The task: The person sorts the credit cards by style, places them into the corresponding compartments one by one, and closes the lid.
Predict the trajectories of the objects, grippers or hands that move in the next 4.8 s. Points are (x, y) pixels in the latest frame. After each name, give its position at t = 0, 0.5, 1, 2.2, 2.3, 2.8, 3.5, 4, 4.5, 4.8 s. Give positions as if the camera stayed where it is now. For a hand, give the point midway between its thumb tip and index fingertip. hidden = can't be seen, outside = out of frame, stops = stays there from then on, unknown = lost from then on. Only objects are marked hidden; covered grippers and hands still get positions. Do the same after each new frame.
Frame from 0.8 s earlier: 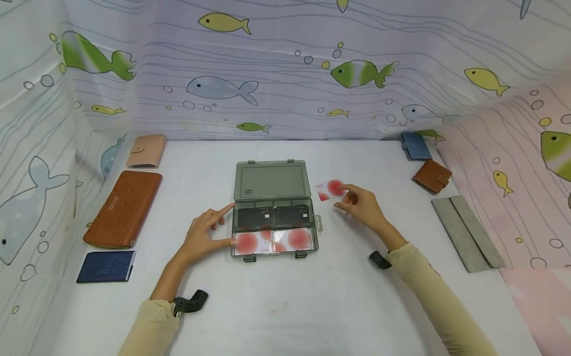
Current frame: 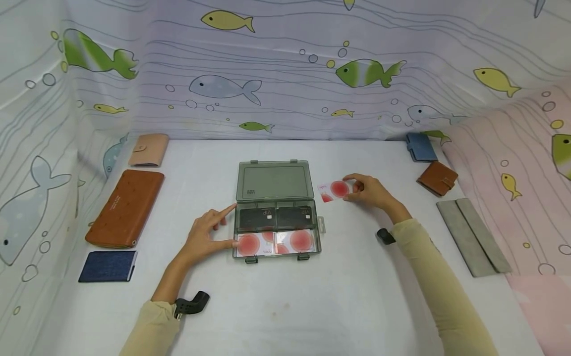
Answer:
white card with red circle: (335, 191) (335, 191) (338, 189) (338, 191) (334, 194) (317, 207) (281, 235) (268, 241) (264, 241) (257, 242)
right hand: (340, 190) (342, 191) (346, 190) (342, 191) (338, 193) (321, 207) (285, 233) (274, 235) (268, 236) (261, 239)

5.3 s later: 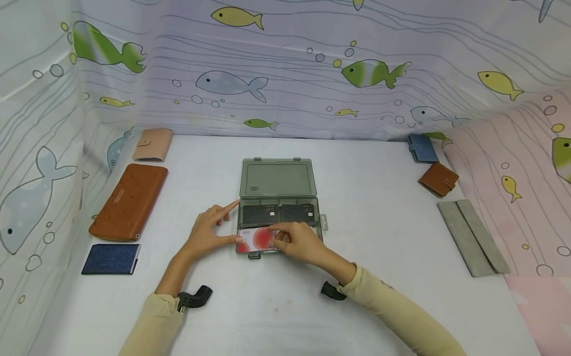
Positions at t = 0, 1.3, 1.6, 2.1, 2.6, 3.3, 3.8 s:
translucent green plastic card case: (279, 209) (279, 204) (281, 205) (281, 224) stops
left hand: (235, 221) (234, 178) (232, 177) (226, 203) (236, 224) (240, 248) (243, 243)
right hand: (263, 239) (314, 178) (322, 176) (318, 211) (314, 225) (313, 239) (313, 238)

